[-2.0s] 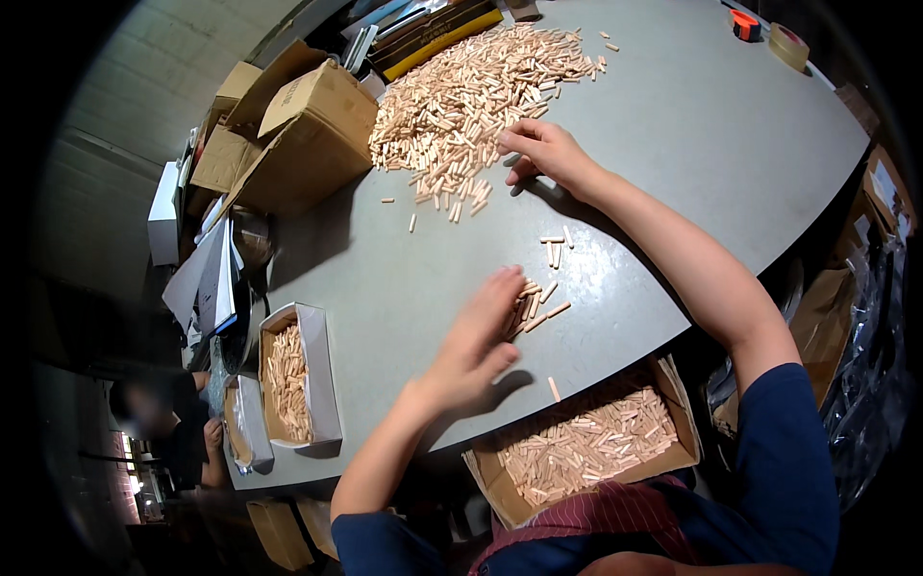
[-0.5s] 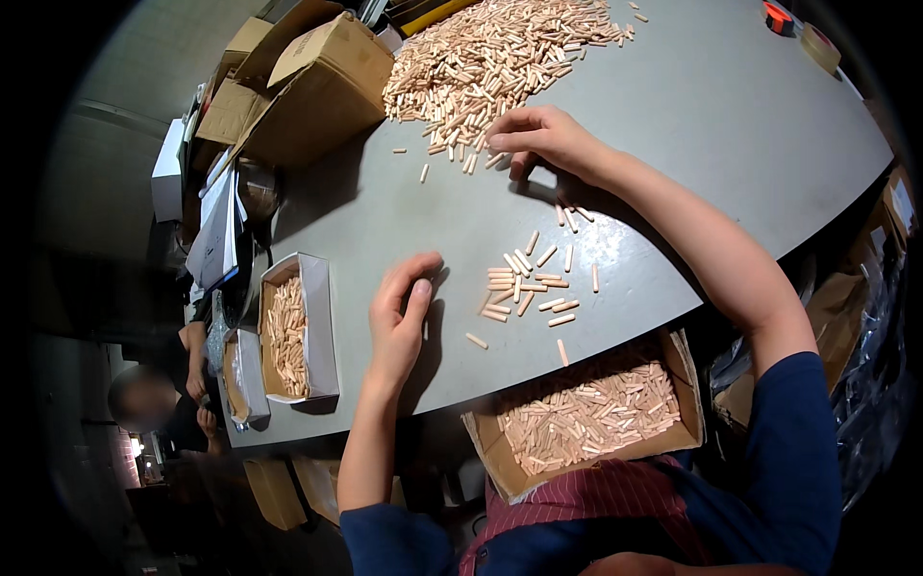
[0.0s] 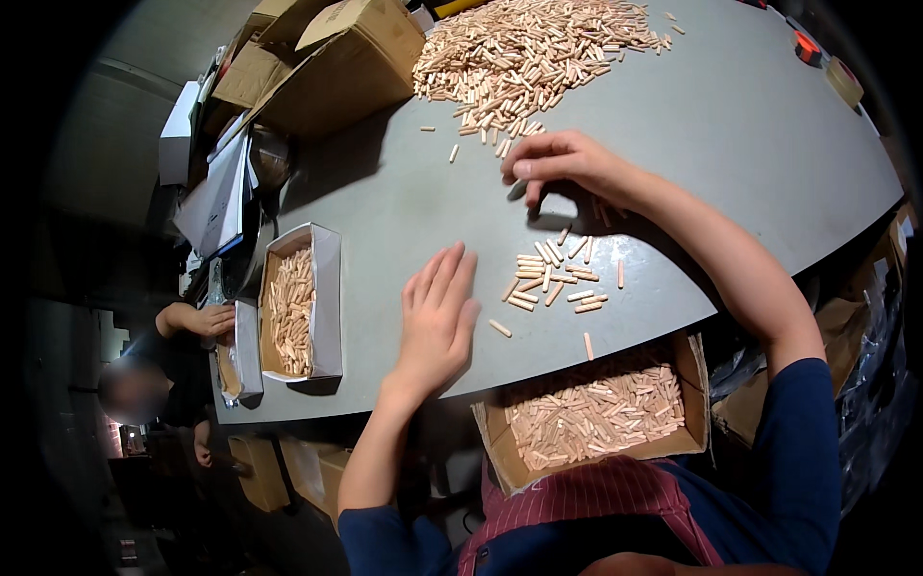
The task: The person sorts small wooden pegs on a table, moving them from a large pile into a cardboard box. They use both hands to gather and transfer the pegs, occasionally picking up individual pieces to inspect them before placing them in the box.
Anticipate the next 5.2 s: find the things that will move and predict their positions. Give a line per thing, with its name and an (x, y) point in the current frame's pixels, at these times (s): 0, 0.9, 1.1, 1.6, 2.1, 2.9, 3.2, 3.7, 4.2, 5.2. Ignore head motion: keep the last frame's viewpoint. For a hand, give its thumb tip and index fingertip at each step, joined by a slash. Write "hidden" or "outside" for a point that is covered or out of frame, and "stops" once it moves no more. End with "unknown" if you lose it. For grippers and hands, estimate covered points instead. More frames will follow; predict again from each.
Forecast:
bunch of small wooden pegs: (555, 278) (590, 288) (622, 369) hidden hidden hidden hidden hidden hidden hidden
bunch of small wooden pegs: hidden hidden hidden (507, 126) (520, 123) (534, 235) (524, 238) stops
left hand: (465, 305)/(469, 257) (615, 288)/(639, 256) (617, 367)/(649, 343) (523, 186)/(463, 134) (545, 157)/(508, 101) (513, 292)/(501, 232) (492, 255)/(498, 234) (486, 251)/(496, 241) (477, 240)/(480, 223) (469, 235)/(474, 221)
right hand: (519, 174)/(510, 180) (554, 82)/(534, 114) (558, 84)/(540, 115) (595, 60)/(580, 71) (560, 92)/(555, 105) (547, 110)/(543, 117) (545, 118)/(541, 119) (553, 118)/(544, 114) (565, 108)/(553, 101) (533, 225)/(538, 215)

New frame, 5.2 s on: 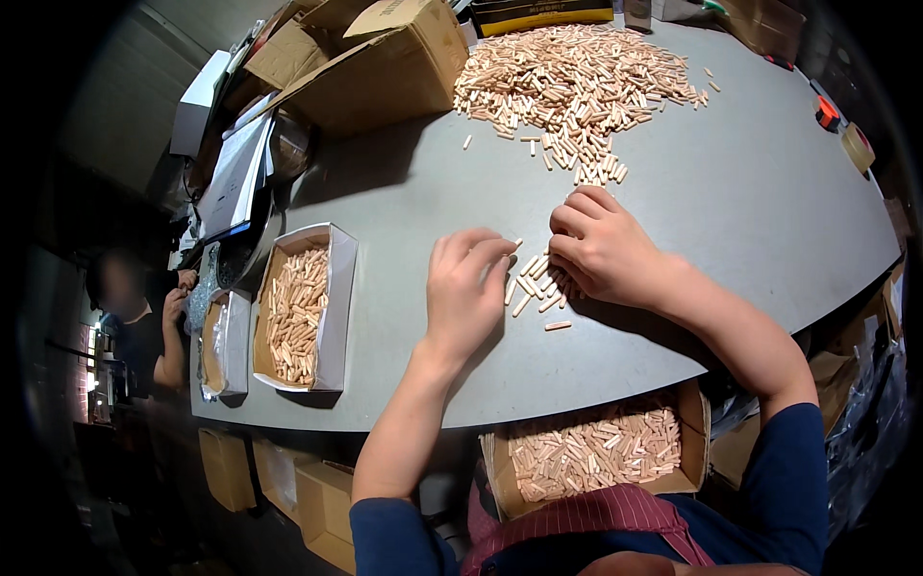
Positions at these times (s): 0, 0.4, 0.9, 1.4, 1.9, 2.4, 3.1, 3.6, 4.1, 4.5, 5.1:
bunch of small wooden pegs: (545, 282) (545, 282) (545, 282) (545, 282) (545, 282) (545, 282) (545, 282) (545, 282) (547, 273) (556, 288) (580, 274)
small wooden peg: hidden hidden hidden hidden hidden hidden hidden (509, 246) (388, 207) hidden hidden
left hand: (500, 263)/(507, 249) (509, 266)/(513, 247) (528, 279)/(523, 261) (276, 269)/(286, 251) (437, 226)/(460, 218) (475, 244)/(481, 228) (496, 251)/(498, 237) (506, 250)/(508, 257) (386, 224)/(410, 210) (406, 225)/(429, 204) (566, 313)/(561, 248)
right hand: (565, 261)/(572, 252) (573, 250)/(575, 239) (547, 271)/(550, 263) (632, 129)/(624, 123) (587, 174)/(571, 166) (576, 232)/(570, 224) (565, 226)/(569, 219) (551, 231)/(546, 236) (543, 265)/(528, 223) (574, 197)/(553, 200) (568, 181)/(537, 208)

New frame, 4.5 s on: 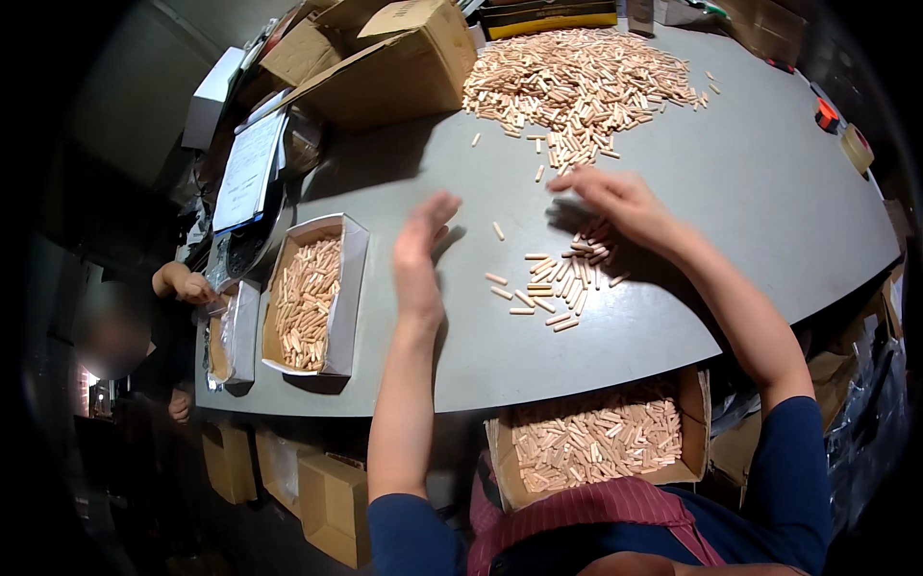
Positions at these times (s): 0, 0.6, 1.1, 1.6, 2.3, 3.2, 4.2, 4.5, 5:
bunch of small wooden pegs: (561, 278) (583, 265) (596, 267) (578, 284) (578, 287) (586, 300) (616, 316) hidden hidden
left hand: (418, 216)/(440, 197) (570, 303)/(565, 240) (576, 324)/(593, 268) (510, 246)/(509, 212) (490, 228)/(511, 224) (568, 338)/(546, 265) (642, 333)/(664, 306) (602, 382)/(620, 370) (618, 147)/(595, 104)
right hand: (579, 191)/(558, 195) (572, 176)/(543, 202) (583, 159)/(561, 181) (572, 184)/(538, 204) (568, 206)/(540, 246) (606, 126)/(581, 154) (597, 135)/(581, 166) (632, 116)/(615, 133) (648, 116)/(637, 117)

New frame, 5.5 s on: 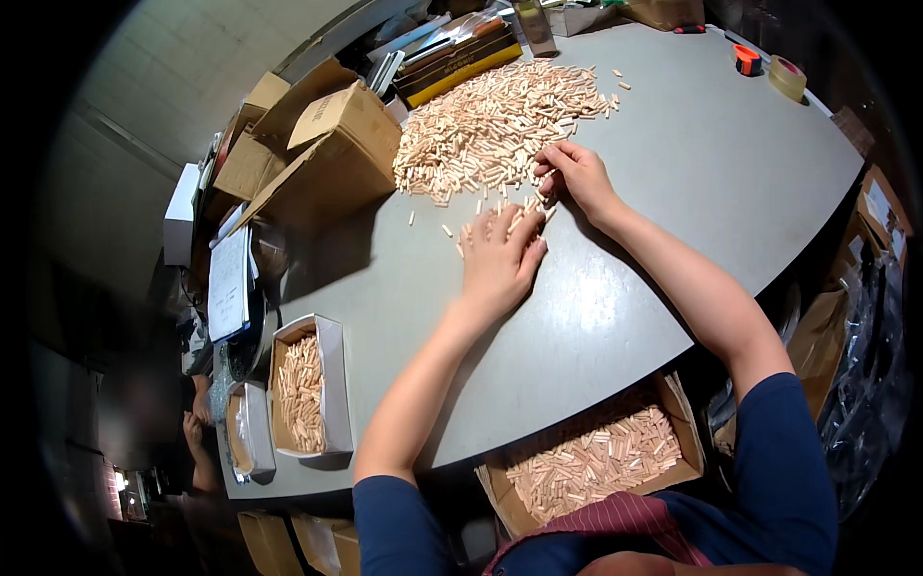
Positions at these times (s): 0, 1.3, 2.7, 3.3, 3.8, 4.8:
large bunch of small wooden pegs: (505, 225) (519, 291) (525, 309) stops
left hand: (540, 247)/(538, 219) (526, 362)/(496, 294) (487, 348)/(478, 301) (475, 372)/(476, 363) (508, 371)/(506, 374) (432, 377)/(430, 347)
right hand: (546, 147)/(537, 159) (505, 216)/(502, 203) (510, 206)/(508, 192) (516, 210)/(511, 198) (519, 216)/(517, 211) (530, 208)/(517, 195)

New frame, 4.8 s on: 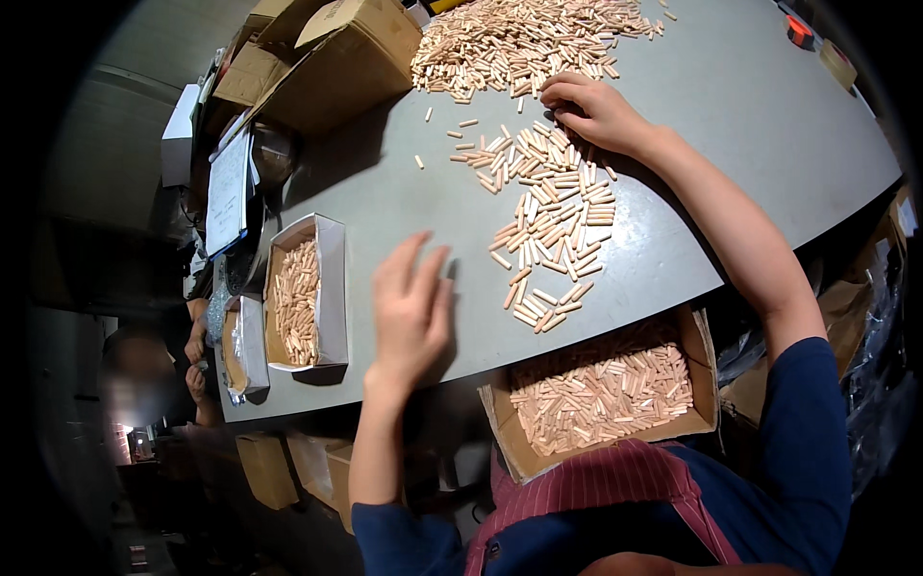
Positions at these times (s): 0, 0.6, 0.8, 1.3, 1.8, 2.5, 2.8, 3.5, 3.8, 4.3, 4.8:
large bunch of small wooden pegs: (551, 213) (555, 223) (555, 224) (560, 218) (558, 201) (558, 201) (558, 201) (560, 216) (554, 219) (558, 223) (551, 184)
left hand: (438, 283)/(438, 250) (498, 318)/(492, 255) (444, 310)/(434, 272) (512, 374)/(532, 339) (546, 263)/(553, 240) (303, 289)/(281, 268) (512, 285)/(491, 227) (529, 336)/(510, 255) (458, 291)/(448, 253) (514, 321)/(499, 263) (585, 309)/(609, 252)

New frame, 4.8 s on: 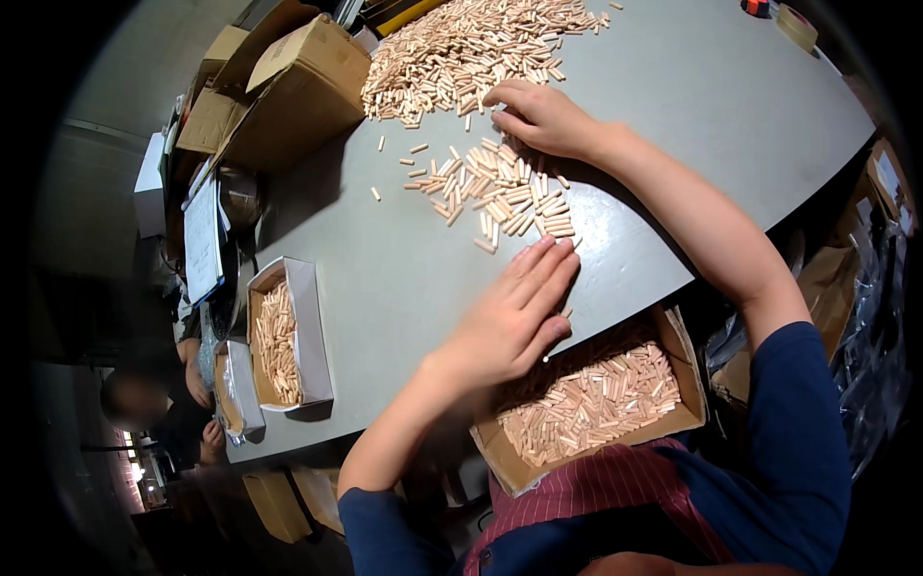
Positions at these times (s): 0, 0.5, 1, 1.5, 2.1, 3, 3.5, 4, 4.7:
large bunch of small wooden pegs: (508, 199) (508, 187) (526, 197) (533, 252) stops
left hand: (555, 321)/(573, 261) (501, 311)/(491, 253) (516, 197)/(515, 152) (474, 274)/(466, 226) (488, 306)/(491, 297) (478, 294)/(480, 284) (461, 292)/(458, 292) (495, 292)/(486, 291) (376, 297)/(379, 298)
right hand: (496, 118)/(488, 107) (496, 111)/(491, 99) (497, 105)/(496, 101) (499, 103)/(497, 97) (506, 118)/(499, 110) (512, 121)/(501, 116) (511, 118)/(494, 104) (509, 122)/(497, 115) (516, 116)/(495, 101)

